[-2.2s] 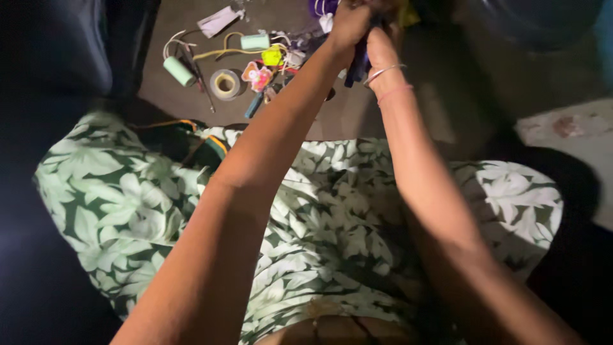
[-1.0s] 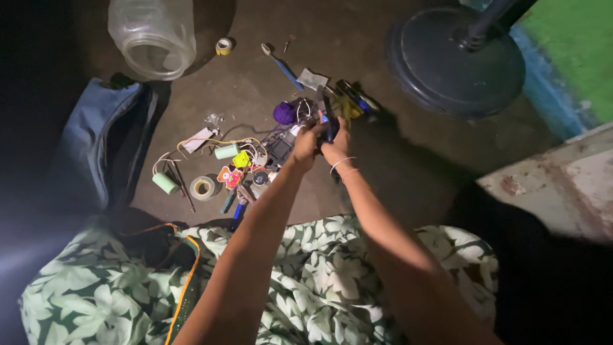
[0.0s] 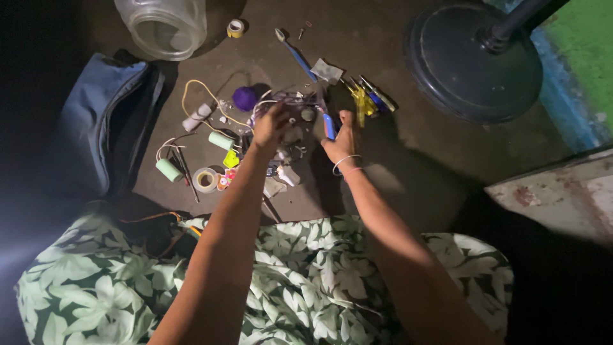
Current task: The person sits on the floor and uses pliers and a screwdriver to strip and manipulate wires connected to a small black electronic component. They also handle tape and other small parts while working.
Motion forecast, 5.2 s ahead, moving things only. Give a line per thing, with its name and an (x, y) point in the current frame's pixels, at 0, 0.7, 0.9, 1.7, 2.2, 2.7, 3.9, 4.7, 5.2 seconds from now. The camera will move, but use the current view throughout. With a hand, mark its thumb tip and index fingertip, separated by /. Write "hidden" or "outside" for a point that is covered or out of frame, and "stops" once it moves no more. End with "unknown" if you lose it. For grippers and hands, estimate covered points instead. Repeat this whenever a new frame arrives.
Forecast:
blue-handled pliers: (328, 123) (301, 137) (293, 146) (279, 171) (282, 174) (303, 153) (285, 177) (340, 141) (345, 142)
red-handled pliers: hidden (254, 141) (236, 158) (241, 199) (244, 183) stops
yellow wire: (204, 93) (155, 155) stops
purple yarn ball: (245, 98) (209, 110) stops
mint green capacitor: (221, 140) (183, 166) stops
left hand: (278, 106)/(283, 106) (226, 110)/(231, 106) (240, 130)/(245, 125) (245, 163)/(249, 156) (260, 168)/(261, 159) (257, 168)/(252, 153) (239, 156)/(245, 148) (256, 161)/(253, 145) (258, 164)/(256, 147)
right hand: (326, 138)/(340, 114) (296, 150)/(294, 128) (290, 159)/(288, 134) (280, 185)/(281, 156) (293, 175)/(286, 160) (312, 152)/(311, 138) (301, 177)/(288, 166) (345, 142)/(344, 130) (351, 147)/(352, 136)

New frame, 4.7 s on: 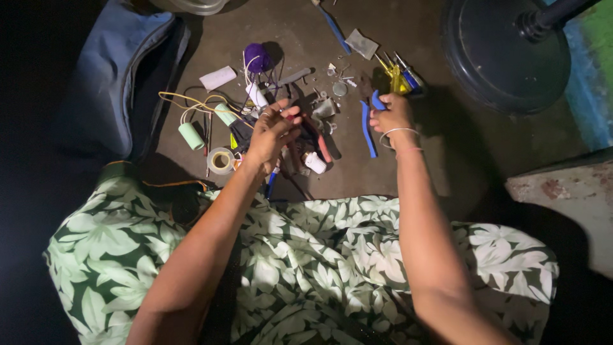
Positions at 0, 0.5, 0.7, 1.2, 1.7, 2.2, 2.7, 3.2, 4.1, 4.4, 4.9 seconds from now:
blue-handled pliers: (372, 111) (375, 113) (375, 115) (372, 117) (374, 118) (375, 118) (373, 119) (374, 128) stops
red-handled pliers: (312, 131) (312, 131) (312, 131) (312, 131) (312, 131) (312, 131) (312, 131) (312, 131) (307, 123) (304, 120) (304, 112)
right hand: (374, 113)/(374, 102) (376, 120)/(378, 110) (375, 121)/(377, 110) (375, 123)/(378, 111) (380, 125)/(382, 112) (380, 123)/(383, 114) (375, 116)/(378, 104) (324, 127)/(327, 119) (318, 139)/(322, 128) (309, 135)/(318, 129) (315, 123)/(316, 126)

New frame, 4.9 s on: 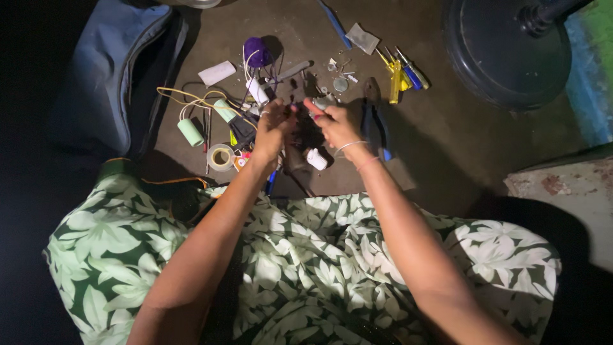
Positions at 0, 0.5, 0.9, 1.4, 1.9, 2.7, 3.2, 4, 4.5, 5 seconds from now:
red-handled pliers: (306, 107) (344, 102) (374, 110) (377, 113) (376, 114) (369, 114) (364, 112) stops
black square plastic component: (242, 128) (242, 128) (242, 128) (242, 128) (242, 128) (255, 129) (255, 123) hidden hidden hidden
yellow wire: (187, 95) (187, 95) (187, 95) (187, 95) (187, 95) (187, 95) (187, 95) (274, 103) (322, 66) (323, 77)
left hand: (290, 123)/(284, 100) (319, 138)/(316, 114) (314, 138)/(311, 112) (314, 138)/(310, 114) (310, 131)/(305, 104) (270, 150)/(254, 112) (256, 131)/(251, 120) (284, 111)/(278, 101) (257, 100)/(253, 67) (251, 126)/(244, 116)
right hand: (316, 119)/(317, 122) (359, 107)/(366, 115) (390, 114)/(390, 118) (392, 123)/(395, 125) (397, 135)/(398, 136) (376, 110)/(385, 103) (337, 114)/(338, 102) (295, 118)/(299, 120) (361, 78)/(350, 86) (404, 79)/(395, 75)

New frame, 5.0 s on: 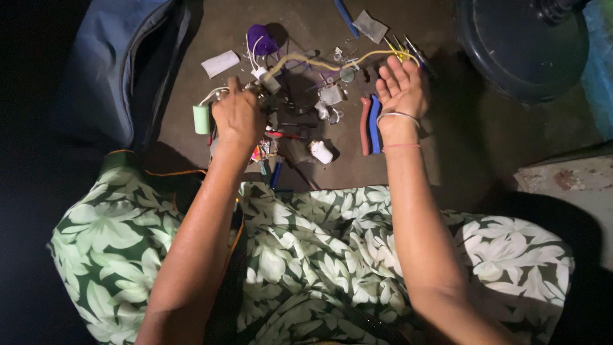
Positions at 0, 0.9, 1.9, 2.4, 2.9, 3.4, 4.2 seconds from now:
black square plastic component: hidden (279, 97) (299, 96) (297, 92) (304, 89) (309, 86) (333, 65)
yellow wire: (330, 65) (304, 81) (236, 61) stops
left hand: (254, 115)/(247, 105) (294, 114)/(281, 92) (292, 98)/(294, 73) (288, 94)/(288, 71) (293, 92)/(290, 66) (293, 98)/(289, 67) (302, 107)/(300, 76)
right hand: (414, 68)/(405, 63) (338, 79)/(333, 73) (318, 92)/(313, 77) (307, 103)/(312, 85) (313, 98)/(315, 84) (317, 96)/(319, 82) (343, 78)/(346, 67)

